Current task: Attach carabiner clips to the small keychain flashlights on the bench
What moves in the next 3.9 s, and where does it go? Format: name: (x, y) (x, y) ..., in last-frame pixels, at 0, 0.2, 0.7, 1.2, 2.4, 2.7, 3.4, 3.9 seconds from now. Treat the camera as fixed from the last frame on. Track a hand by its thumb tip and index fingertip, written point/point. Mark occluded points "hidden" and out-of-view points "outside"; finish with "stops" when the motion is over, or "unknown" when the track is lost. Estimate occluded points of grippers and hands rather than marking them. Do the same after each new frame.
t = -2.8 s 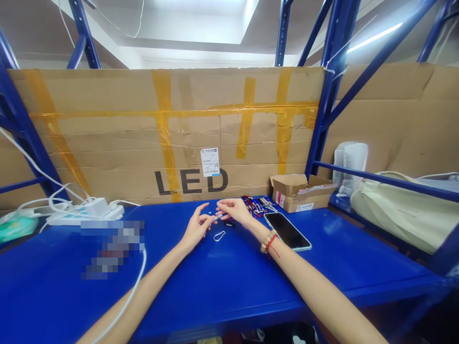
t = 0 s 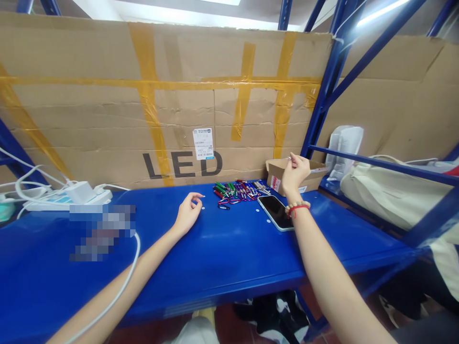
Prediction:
silver carabiner clip: (276, 170) (288, 161) hidden hidden hidden hidden hidden hidden
left hand: (201, 202)/(202, 198) (200, 203)/(203, 198) (200, 203)/(203, 199) (201, 204)/(204, 199) (202, 204)/(206, 203) (203, 204)/(206, 202) (202, 204)/(206, 202) (205, 208)/(209, 208)
right hand: (292, 160)/(291, 153) (264, 171)/(263, 160) (225, 206)/(224, 205) unknown

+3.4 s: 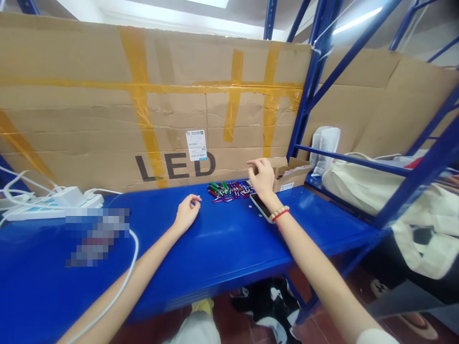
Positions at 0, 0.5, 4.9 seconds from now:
left hand: (198, 203)/(201, 202) (201, 207)/(205, 207) (201, 210)/(206, 213)
right hand: (253, 168)/(247, 165) (215, 257)/(206, 261) (367, 306)/(382, 304)

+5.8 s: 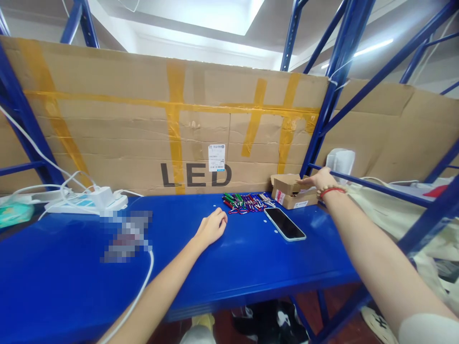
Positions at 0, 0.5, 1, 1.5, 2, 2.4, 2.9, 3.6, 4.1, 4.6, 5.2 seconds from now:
left hand: (222, 219)/(226, 223) (218, 218)/(222, 221) (204, 205)/(208, 205) (206, 204)/(210, 205) (207, 205)/(210, 205) (209, 208)/(213, 208) (210, 208)/(214, 209) (213, 211)/(216, 211) stops

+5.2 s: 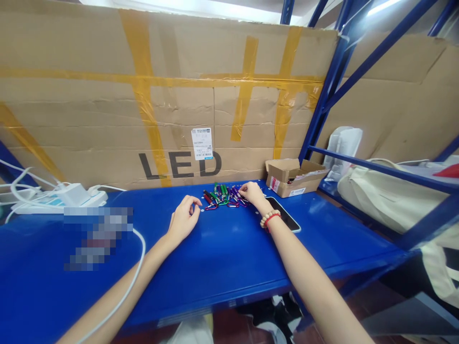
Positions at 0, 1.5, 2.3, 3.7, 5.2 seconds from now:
right hand: (240, 191)/(239, 193) (242, 195)/(246, 195) (258, 177)/(257, 174) (286, 167)/(286, 160) (236, 191)/(246, 181)

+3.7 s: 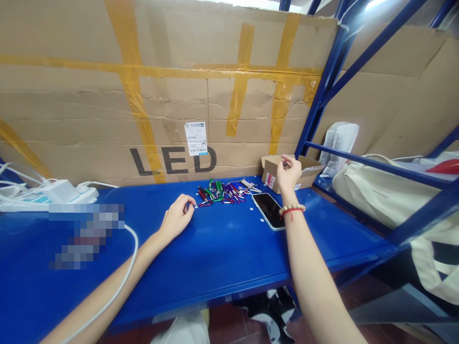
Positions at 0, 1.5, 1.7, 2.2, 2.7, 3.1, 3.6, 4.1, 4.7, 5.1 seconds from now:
pile of colorful flashlights and carabiners: (226, 192) (224, 194) (223, 194) (230, 191) (225, 193) (216, 199) (197, 205) (183, 211) (185, 212) (190, 211)
left hand: (192, 205)/(195, 206) (187, 204)/(191, 204) (191, 204)/(194, 203) (226, 195)/(223, 185) (225, 197)/(224, 186) (217, 205)/(217, 193) (188, 209)/(190, 198) (180, 201)/(184, 193) (169, 201)/(173, 201) (178, 207)/(182, 209)
right hand: (282, 163)/(281, 156) (231, 187)/(242, 178) (229, 189)/(240, 179) (227, 190)/(238, 180) (224, 191)/(236, 180) (218, 194)/(228, 182) (200, 199)/(211, 186) (183, 204)/(193, 192) (201, 195)/(203, 191) (208, 195)/(209, 195)

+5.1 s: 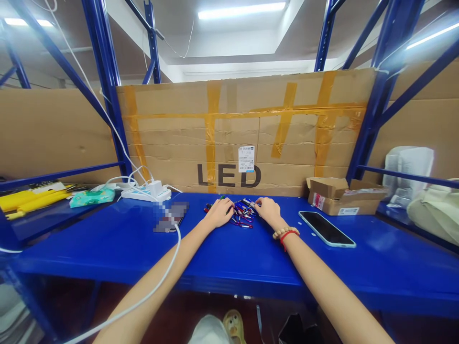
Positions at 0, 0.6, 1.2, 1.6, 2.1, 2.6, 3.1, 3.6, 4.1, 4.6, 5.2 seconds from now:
pile of colorful flashlights and carabiners: (242, 212) (239, 213) (243, 213) (241, 211) (240, 213) (236, 210) (231, 209) (233, 208) (228, 209) (233, 209) (233, 209)
silver keychain flashlight: hidden (248, 204) (264, 197) (264, 202) hidden hidden hidden hidden hidden hidden hidden
left hand: (233, 207)/(234, 211) (230, 206)/(231, 208) (234, 207)/(235, 210) (241, 213)/(241, 205) (244, 219)/(239, 206) (239, 213)/(232, 204) (253, 228)/(252, 209) (242, 214)/(239, 204) (219, 199)/(220, 199) (226, 204)/(227, 202) (228, 198)/(227, 200)
right hand: (256, 203)/(256, 205) (251, 208)/(251, 206) (263, 195)/(264, 197) (266, 203)/(264, 200) (260, 209)/(251, 202) (249, 207)/(244, 202) (253, 204)/(251, 201) (253, 200)/(252, 198) (236, 216)/(238, 213) (254, 195)/(252, 199) (252, 198)/(253, 202)

